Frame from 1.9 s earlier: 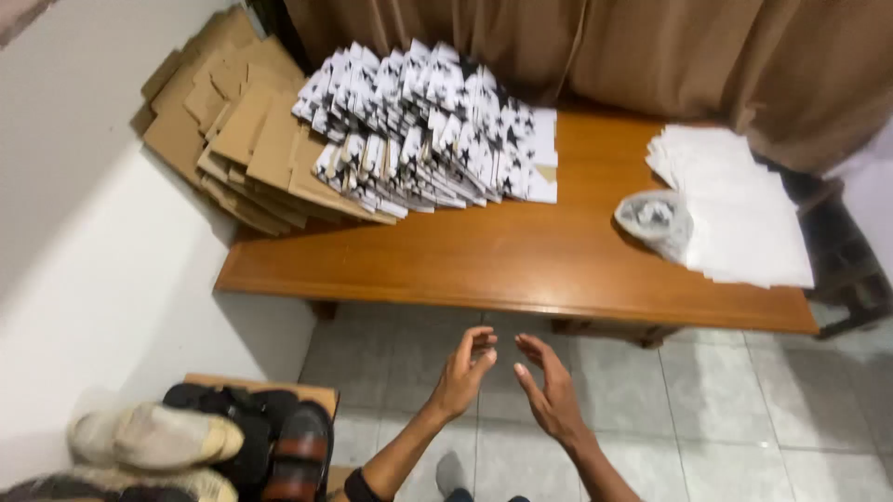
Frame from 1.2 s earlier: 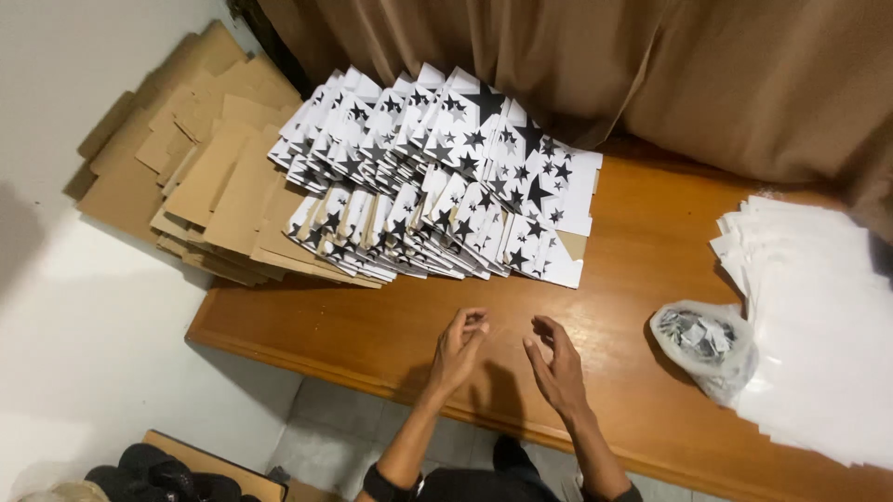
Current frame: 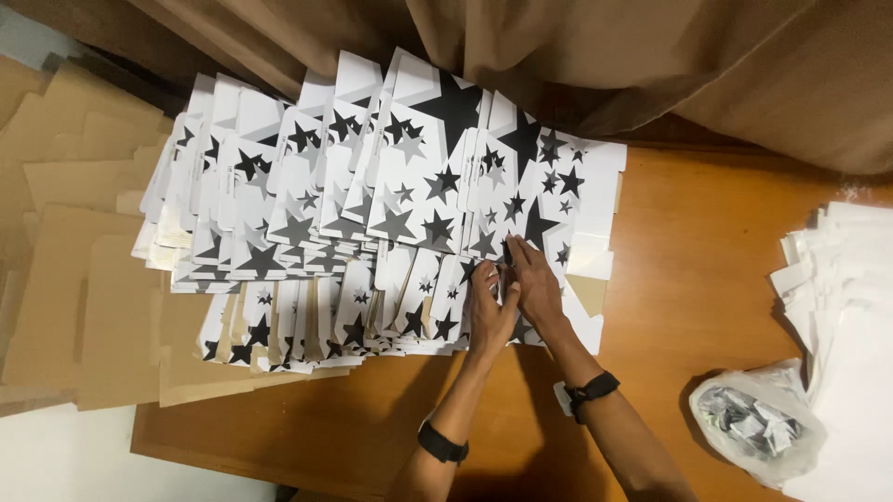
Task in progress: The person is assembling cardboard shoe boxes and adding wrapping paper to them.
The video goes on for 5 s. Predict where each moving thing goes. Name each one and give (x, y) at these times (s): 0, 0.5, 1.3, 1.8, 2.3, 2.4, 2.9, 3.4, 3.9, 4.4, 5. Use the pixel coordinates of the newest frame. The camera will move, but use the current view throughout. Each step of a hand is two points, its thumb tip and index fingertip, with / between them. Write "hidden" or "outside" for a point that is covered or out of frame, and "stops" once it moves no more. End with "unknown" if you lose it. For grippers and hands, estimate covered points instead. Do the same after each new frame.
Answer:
white cardboard shoe box with black stars: (505, 206) (504, 209) (622, 390) outside (601, 496) (594, 490) (601, 483) (552, 391) (573, 404) (561, 415) (548, 425)
left hand: (516, 286)/(488, 261) (518, 298)/(493, 272) outside outside outside outside outside outside/(503, 475) outside/(547, 484) outside/(522, 461) (490, 494)/(494, 457)
right hand: (511, 270)/(513, 235) (515, 273)/(511, 242) (718, 459)/(719, 436) outside outside outside outside outside outside outside outside/(648, 473)

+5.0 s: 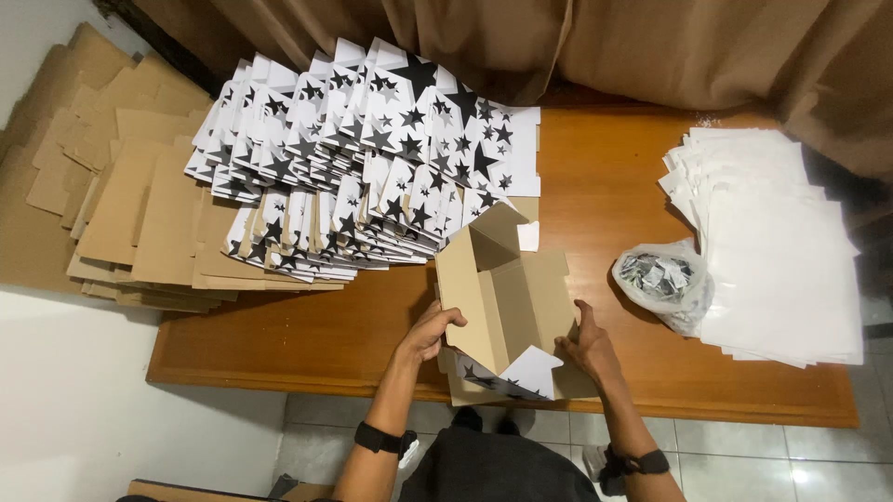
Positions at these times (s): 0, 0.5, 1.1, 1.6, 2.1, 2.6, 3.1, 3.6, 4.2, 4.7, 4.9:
white cardboard shoe box with black stars: (508, 304) (509, 301) (514, 292) (518, 290) (523, 299) (522, 301) (519, 302) (524, 307) stops
left hand: (460, 319)/(464, 307) (467, 313)/(455, 276) (474, 300)/(476, 274) (505, 340)/(496, 282) (496, 339)/(494, 284) (514, 370)/(515, 298) (507, 383)/(514, 310) (512, 413)/(513, 370) (521, 386)/(519, 374) (513, 353)/(518, 342) (522, 346)/(521, 335)
right hand: (558, 339)/(579, 304) (553, 325)/(562, 308) (551, 310)/(558, 291) (545, 329)/(557, 292) (541, 345)/(555, 304) (536, 347)/(535, 313) (520, 353)/(543, 309) (515, 354)/(538, 308) (532, 330)/(538, 311) (526, 323)/(536, 307) (520, 315)/(539, 303)

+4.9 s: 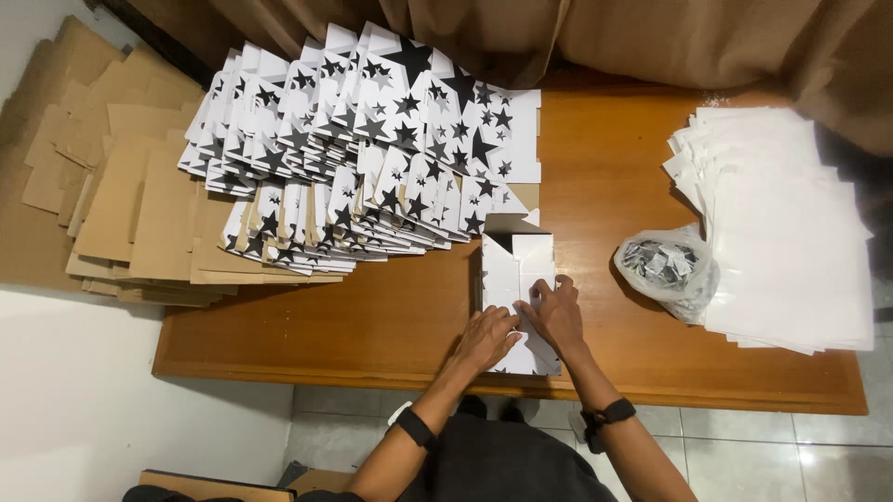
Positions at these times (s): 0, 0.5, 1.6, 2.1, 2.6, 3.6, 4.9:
left hand: (518, 337)/(517, 325) (515, 333)/(510, 327) (508, 329)/(503, 322) (466, 253)/(462, 248) (498, 222)/(514, 202) (494, 260)/(502, 258) (505, 275)/(516, 266)
right hand: (516, 305)/(535, 292) (519, 305)/(539, 275) (512, 307)/(529, 280) (530, 290)/(541, 270) (510, 276)/(541, 251) (519, 274)/(541, 250) (522, 278)/(539, 253)

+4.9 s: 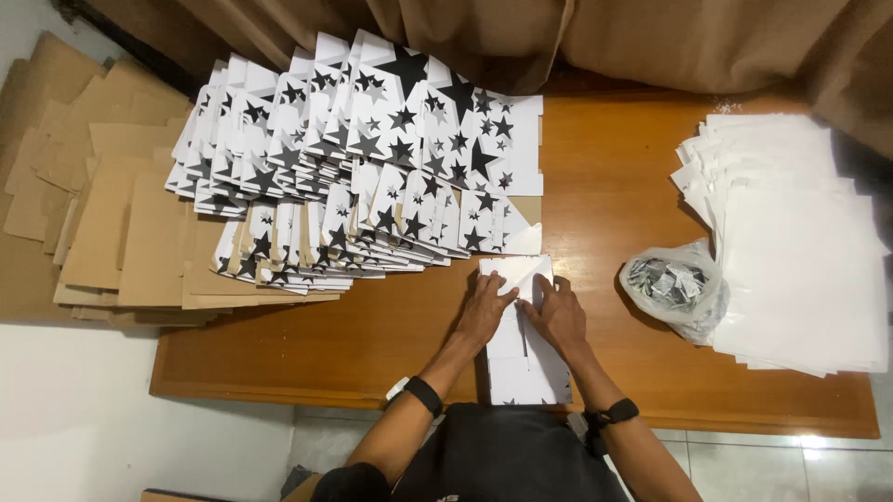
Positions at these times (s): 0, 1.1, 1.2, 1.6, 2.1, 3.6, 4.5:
white cardboard shoe box with black stars: (523, 329) (526, 334) (524, 336) (540, 310) (517, 307) (512, 304) (516, 293)
left hand: (505, 301)/(516, 291) (503, 330)/(483, 286) (508, 335)/(486, 285) (527, 329)/(509, 273) (509, 332)/(550, 309) (448, 332)/(438, 301) (453, 290)/(447, 261)
right hand: (522, 305)/(540, 278) (536, 315)/(559, 305) (541, 316)/(565, 305) (570, 314)/(588, 294) (592, 311)/(622, 276) (561, 341)/(579, 305) (581, 294)/(588, 262)

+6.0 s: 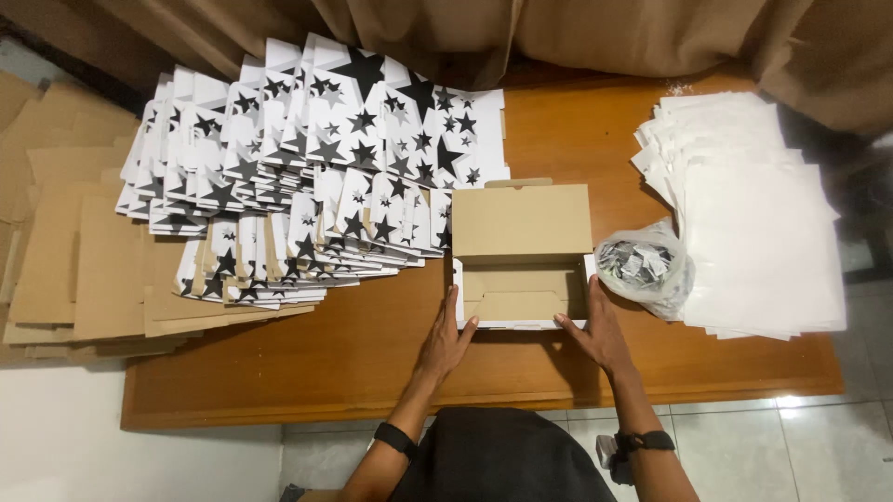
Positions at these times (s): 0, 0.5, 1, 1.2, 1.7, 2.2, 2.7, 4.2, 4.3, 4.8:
white cardboard shoe box with black stars: (522, 272) (527, 274) (516, 202) stops
white wrapping paper sheet: (759, 248) (759, 248) (759, 248) (759, 248) (759, 248) (757, 244) (764, 236) (552, 298) (547, 292) (522, 278)
left hand: (477, 318)/(454, 287) (480, 319)/(458, 290) (590, 325)/(582, 300) (652, 324)/(645, 299) (753, 291)/(734, 271) (748, 298)/(720, 278) (765, 299)/(736, 275) (443, 285)/(436, 275) (435, 276)/(433, 272) (446, 274)/(441, 279)
right hand: (559, 317)/(596, 276) (566, 314)/(600, 278) (652, 343)/(691, 316) (706, 342)/(741, 320) (798, 303)/(813, 286) (795, 287)/(830, 270) (860, 269)/(866, 264) (656, 264)/(654, 260) (639, 256)/(641, 259) (596, 246)/(604, 250)

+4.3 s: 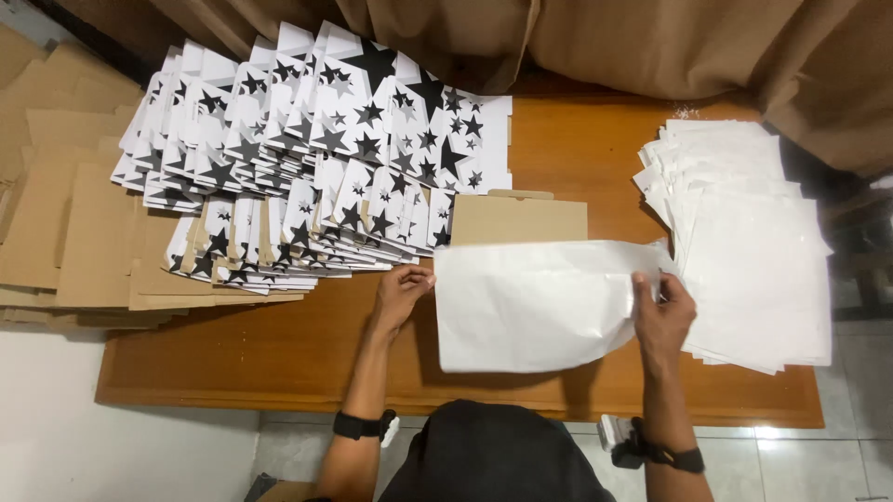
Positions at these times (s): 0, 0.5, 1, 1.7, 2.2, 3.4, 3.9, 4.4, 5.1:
white wrapping paper sheet: (544, 305) (520, 290) (515, 280) (513, 298) (511, 304) (510, 310) (508, 310) (504, 304) (504, 304)
left hand: (434, 281)/(432, 277) (445, 279)/(439, 284) (451, 265)/(437, 252) (478, 300)/(496, 277) (477, 303)/(493, 279) (474, 317)/(496, 281) (473, 318)/(498, 279) (537, 289)/(540, 273) (665, 301)/(664, 275)
right hand: (638, 277)/(640, 280) (596, 263)/(603, 268) (578, 266)/(594, 244) (540, 304)/(530, 273) (537, 312)/(526, 295) (537, 299)/(542, 280) (533, 309)/(538, 283) (570, 291)/(570, 279) (682, 286)/(683, 273)

